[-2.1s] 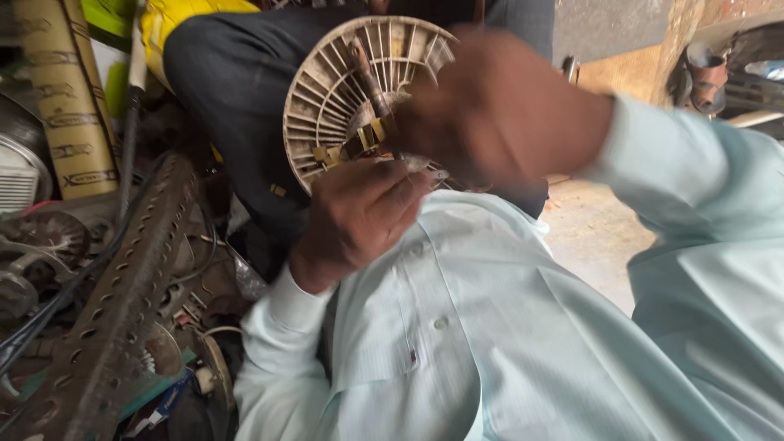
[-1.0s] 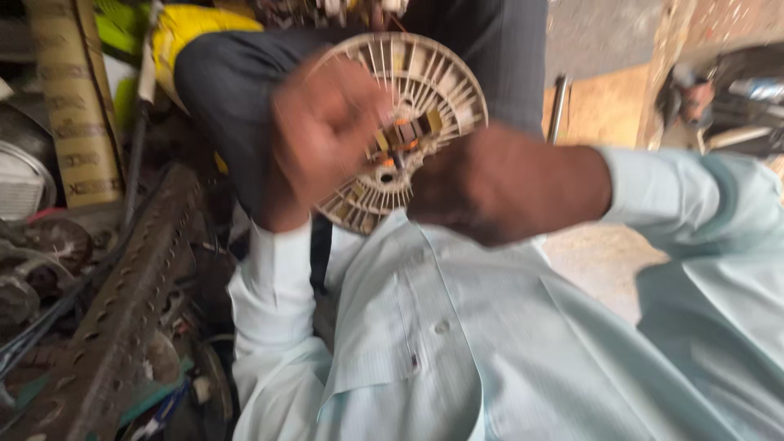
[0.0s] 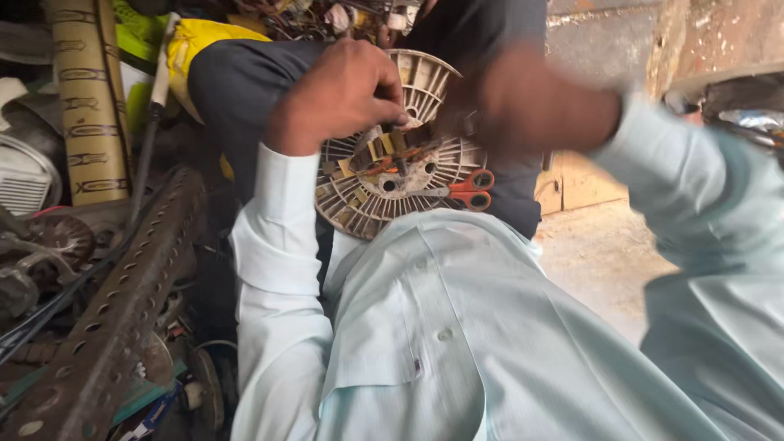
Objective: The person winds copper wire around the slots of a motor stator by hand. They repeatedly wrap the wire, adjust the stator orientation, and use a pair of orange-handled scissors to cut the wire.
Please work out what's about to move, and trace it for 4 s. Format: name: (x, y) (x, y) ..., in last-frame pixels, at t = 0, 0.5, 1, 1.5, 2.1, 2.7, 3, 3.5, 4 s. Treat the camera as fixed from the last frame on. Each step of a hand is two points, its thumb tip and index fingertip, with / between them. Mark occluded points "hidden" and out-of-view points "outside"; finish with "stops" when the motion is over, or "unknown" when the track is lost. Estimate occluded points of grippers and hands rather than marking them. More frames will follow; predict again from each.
thin copper wire: (414, 125) (419, 81) (409, 91) (398, 102) (400, 113) (402, 123) (403, 128) (413, 117) hidden
left hand: (412, 99)/(399, 86) (403, 104)/(381, 99) (390, 112)/(370, 109) (399, 148)/(388, 147) (400, 136)/(381, 137) (390, 122)/(373, 121) (387, 113)/(376, 104) (401, 106)/(389, 92) (405, 102)/(391, 92)
right hand: (459, 127)/(452, 121) (436, 80)/(422, 69) (405, 54)/(398, 49) (409, 83)/(396, 74) (399, 64)/(393, 56) (410, 75)/(405, 67) (452, 179)/(446, 170) (464, 141)/(451, 142) (445, 89)/(434, 79)

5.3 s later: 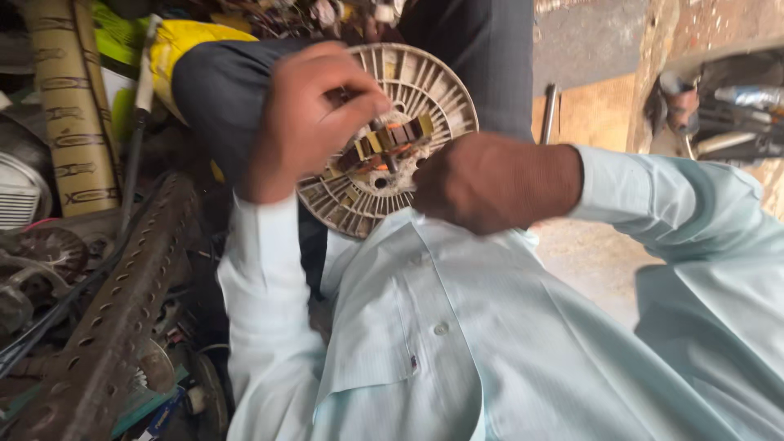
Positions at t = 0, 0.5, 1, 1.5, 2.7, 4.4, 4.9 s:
thin copper wire: (398, 127) (399, 131) hidden hidden (397, 68) (404, 72) (421, 92)
left hand: (391, 117)/(382, 110) (389, 110)/(374, 95) (396, 106)/(376, 98) (375, 125)/(359, 114) (385, 101)/(359, 98) (415, 167)/(406, 164) (411, 96)/(389, 88)
right hand: (450, 186)/(450, 181) (445, 147)/(423, 142) (432, 92)/(421, 85) (411, 68)/(405, 62) (408, 60)/(408, 56) (426, 49)/(417, 43) (461, 56)/(457, 45)

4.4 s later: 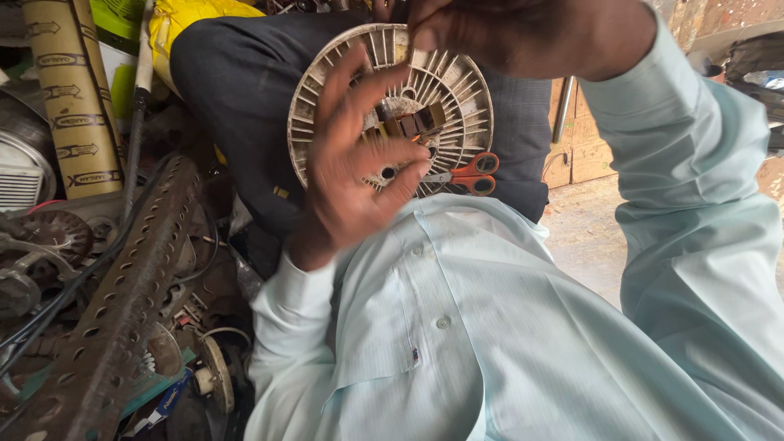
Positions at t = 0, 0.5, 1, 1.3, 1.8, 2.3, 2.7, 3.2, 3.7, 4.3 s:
thin copper wire: (409, 64) (427, 84) (415, 103) (407, 116) (400, 145) (404, 119) (400, 114) (393, 108) (403, 155) (400, 155)
left hand: (420, 164)/(411, 161) (417, 88)/(394, 79) (379, 146)/(363, 144) (388, 94)/(378, 83) (401, 163)/(399, 159) (391, 81)/(378, 70) (405, 91)/(388, 95) (403, 146)/(382, 142) (429, 183)/(407, 181) (412, 168)/(400, 164)
right hand: (432, 39)/(423, 33) (470, 46)/(465, 34) (393, 70)/(383, 59) (446, 187)/(441, 177) (417, 112)/(414, 101) (451, 203)/(442, 198) (425, 54)/(423, 44) (397, 57)/(383, 51) (417, 130)/(387, 116) (412, 120)/(396, 116)

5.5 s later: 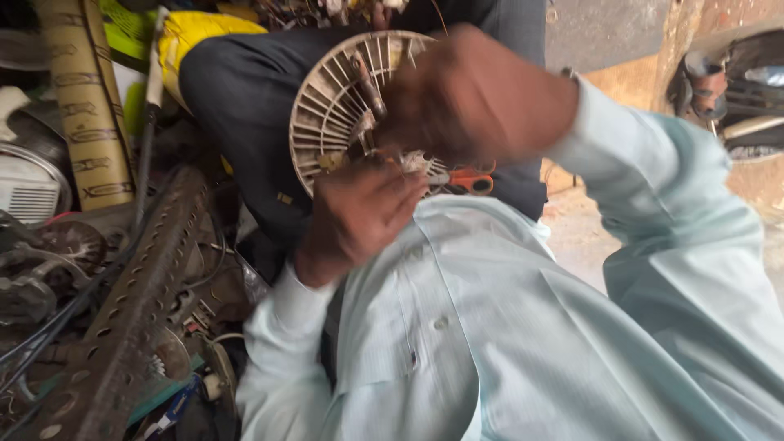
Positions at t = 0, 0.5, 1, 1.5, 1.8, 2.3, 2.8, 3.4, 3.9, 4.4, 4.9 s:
thin copper wire: (398, 156) (383, 117) (408, 103) (425, 83) (413, 93) (392, 111) (406, 109) (409, 106) (403, 107) (397, 108) (390, 110)
left hand: (424, 175)/(412, 168) (360, 99)/(353, 96) (402, 87)/(398, 70) (421, 89)/(394, 75) (423, 171)/(406, 153) (401, 106)/(387, 98) (393, 84)/(380, 75) (397, 78)/(382, 68) (412, 89)/(395, 81) (400, 125)/(374, 124) (402, 161)/(396, 151)
right hand: (422, 143)/(408, 139) (436, 197)/(430, 192) (447, 154)/(435, 157) (454, 75)/(443, 66) (435, 148)/(420, 145) (450, 197)/(437, 189) (455, 162)/(459, 155) (466, 145)/(457, 142) (449, 62)/(445, 50) (405, 38)/(399, 28) (400, 79)/(382, 76)

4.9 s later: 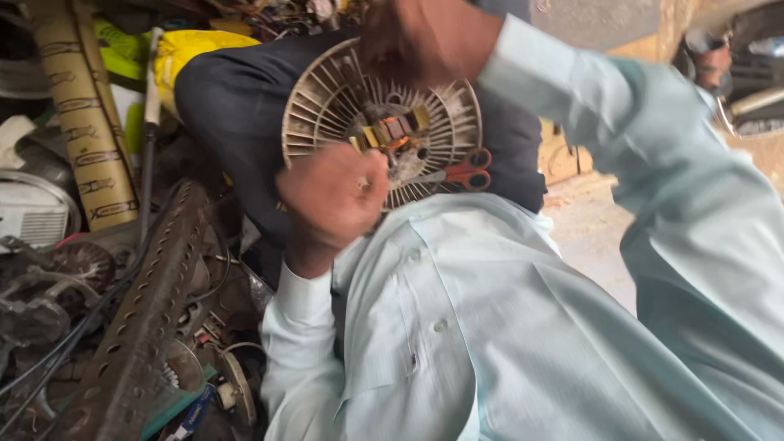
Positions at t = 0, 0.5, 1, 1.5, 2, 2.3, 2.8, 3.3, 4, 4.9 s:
thin copper wire: (374, 116) (385, 152) (389, 121) (395, 116) (402, 68) (401, 86) (400, 113) (397, 123) (382, 137) (376, 110)
left hand: (388, 165)/(381, 157) (406, 185)/(398, 179) (369, 106)/(359, 96) (393, 96)/(374, 80) (379, 100)/(362, 92) (391, 167)/(389, 154) (387, 83)/(374, 73) (394, 119)/(377, 103) (387, 167)/(385, 153) (379, 168)/(362, 161)
right hand: (383, 86)/(365, 84) (413, 150)/(399, 148) (443, 197)/(446, 189) (450, 139)/(435, 135) (426, 76)/(419, 64) (421, 175)/(406, 173) (436, 202)/(447, 193) (442, 133)/(431, 132) (398, 120)/(390, 101) (373, 69)/(362, 57)

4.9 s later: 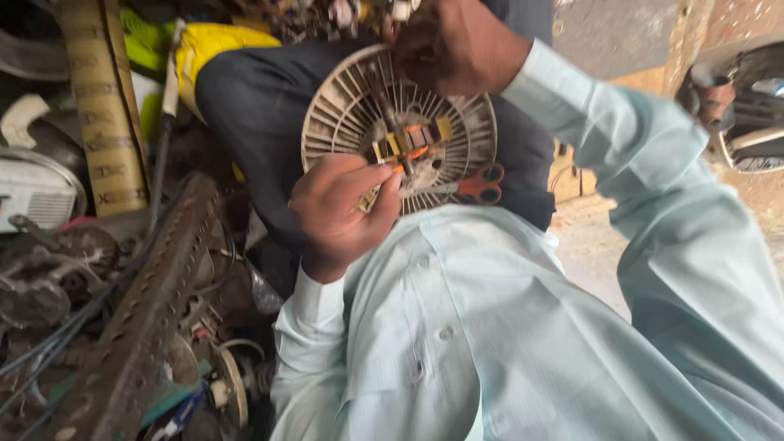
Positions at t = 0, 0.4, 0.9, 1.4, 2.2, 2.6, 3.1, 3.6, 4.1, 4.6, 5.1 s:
motor stator with metal shaft: (405, 141) (390, 150) (391, 152) (396, 154) (391, 129) (399, 132) (418, 135) (414, 142) (419, 151) (445, 182) (438, 174)
thin copper wire: (399, 116) (417, 101) (408, 156) hidden hidden hidden (375, 15) (379, 34) (389, 58) hidden hidden
left hand: (399, 174)/(384, 166) (400, 169)/(357, 113) (395, 170)/(360, 124) (397, 171)/(392, 164) (244, 62)/(244, 45) (298, 63)/(294, 54) (302, 51)/(309, 51) (320, 64)/(318, 57) (338, 63)/(334, 61) (353, 32)/(351, 21) (370, 15)/(358, 34)
right hand: (399, 75)/(389, 63) (451, 70)/(447, 75) (406, 178)/(396, 140) (414, 142)/(393, 139) (420, 89)/(425, 105) (414, 98)/(412, 111) (435, 100)/(434, 110) (435, 99)/(434, 112) (442, 112)/(436, 119) (467, 127)/(464, 136) (455, 123)/(453, 134)

